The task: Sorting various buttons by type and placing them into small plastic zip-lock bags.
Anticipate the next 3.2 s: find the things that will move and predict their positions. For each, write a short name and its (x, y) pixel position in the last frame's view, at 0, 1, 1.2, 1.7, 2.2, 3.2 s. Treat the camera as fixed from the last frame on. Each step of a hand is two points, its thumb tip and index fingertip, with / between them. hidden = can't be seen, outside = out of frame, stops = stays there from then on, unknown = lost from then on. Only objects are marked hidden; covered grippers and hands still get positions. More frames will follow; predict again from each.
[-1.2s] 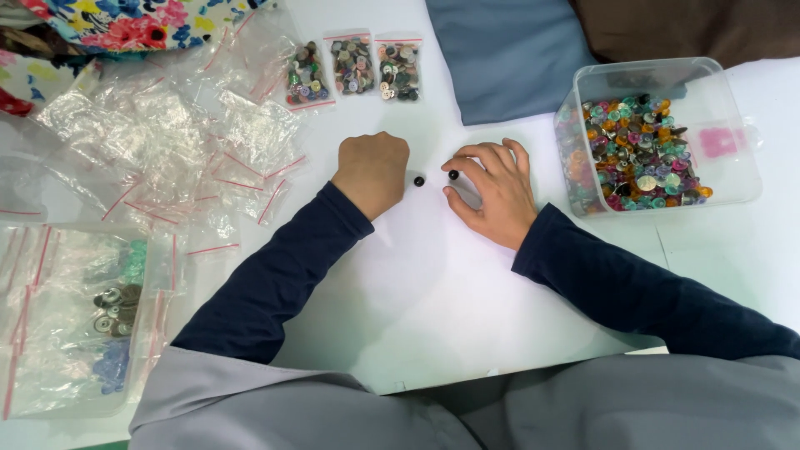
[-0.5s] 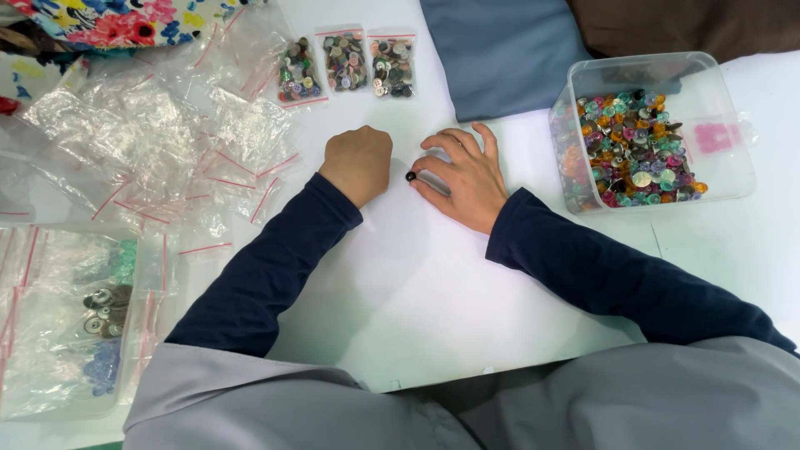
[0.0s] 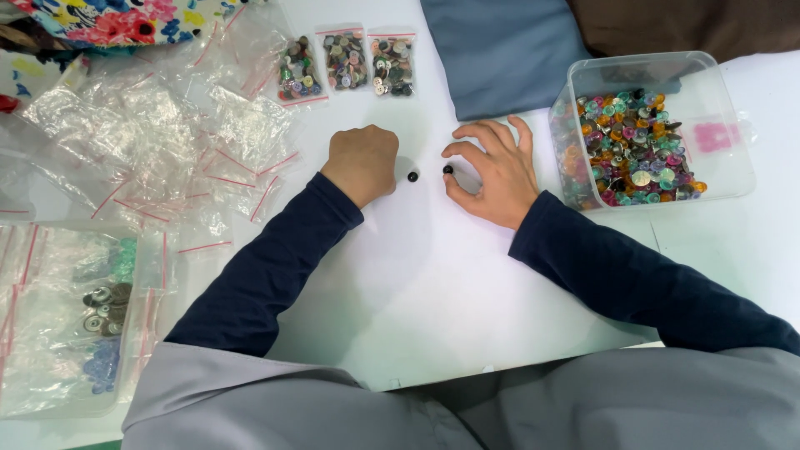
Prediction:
left hand: (376, 169)/(379, 166) (399, 175)/(399, 171) (411, 169)/(413, 154) (581, 143)/(592, 97) (602, 163)/(589, 122) (610, 129)/(622, 106)
right hand: (445, 175)/(448, 157) (453, 175)/(457, 166) (455, 174)/(457, 143) (687, 66)/(701, 22) (634, 126)/(615, 95) (640, 118)/(615, 120)

